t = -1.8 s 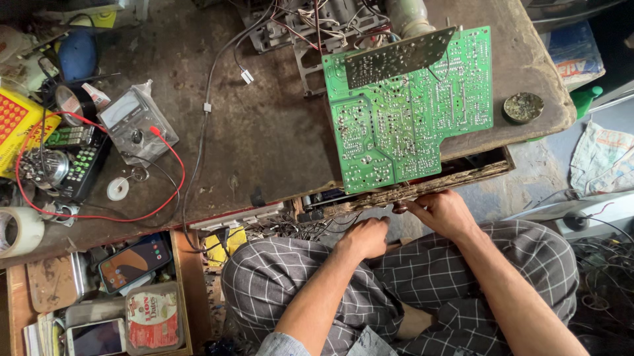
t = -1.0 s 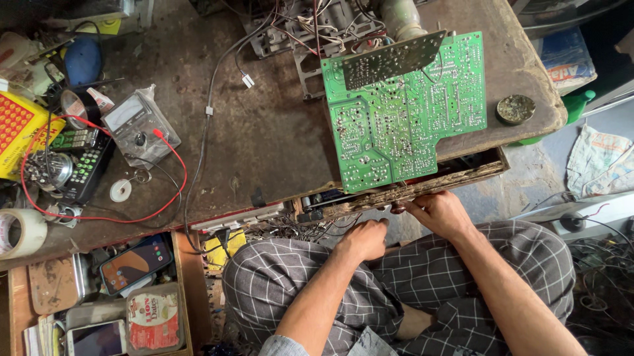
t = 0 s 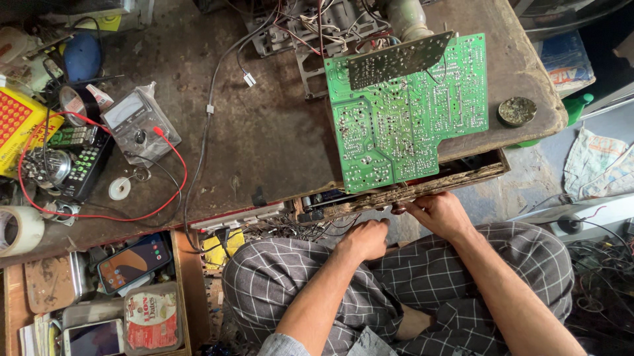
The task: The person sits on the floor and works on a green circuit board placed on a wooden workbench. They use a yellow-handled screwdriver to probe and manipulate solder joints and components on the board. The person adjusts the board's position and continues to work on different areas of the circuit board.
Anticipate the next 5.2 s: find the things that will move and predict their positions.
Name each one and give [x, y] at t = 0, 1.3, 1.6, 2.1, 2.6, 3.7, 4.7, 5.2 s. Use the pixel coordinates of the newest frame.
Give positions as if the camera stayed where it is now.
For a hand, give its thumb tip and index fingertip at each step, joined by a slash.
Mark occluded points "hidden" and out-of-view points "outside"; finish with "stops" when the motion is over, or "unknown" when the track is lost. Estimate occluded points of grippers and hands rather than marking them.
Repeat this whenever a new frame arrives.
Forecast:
small round metal flux tin: [516, 112] [514, 113] [508, 87] stops
left hand: [380, 241]/[382, 228] [382, 239]/[377, 227] [383, 239]/[379, 227] [380, 243]/[376, 232] [375, 237]/[373, 225] [391, 275]/[387, 272] [371, 238]/[375, 225] [366, 245]/[369, 233]
right hand: [405, 204]/[411, 208] [506, 140]/[538, 76] [513, 107]/[557, 43] [449, 185]/[457, 183] [438, 184]/[443, 183] [384, 283]/[402, 273] [398, 237]/[395, 215] [393, 231]/[402, 227]

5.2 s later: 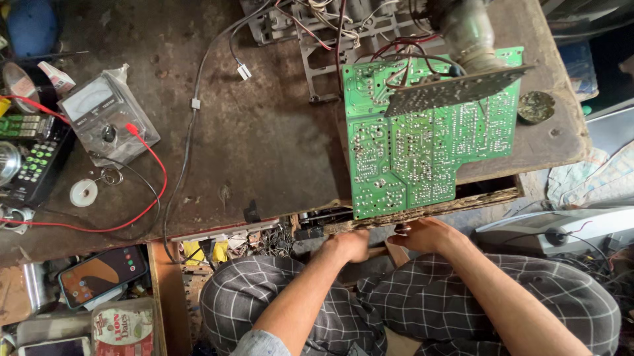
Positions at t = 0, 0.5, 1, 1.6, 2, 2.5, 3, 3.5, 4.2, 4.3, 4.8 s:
left hand: [358, 251]/[361, 237] [347, 243]/[350, 232] [341, 242]/[347, 231] [344, 239]/[348, 229] [342, 242]/[345, 231] [342, 243]/[344, 229] [348, 242]/[352, 219] [348, 240]/[353, 217] [338, 242]/[345, 230] stops
right hand: [388, 239]/[395, 233] [386, 239]/[384, 217] [403, 253]/[388, 212] [393, 232]/[386, 223] [392, 233]/[384, 224] [388, 234]/[382, 224] [381, 235]/[375, 226] [382, 235]/[374, 225] [392, 234]/[384, 224] stops

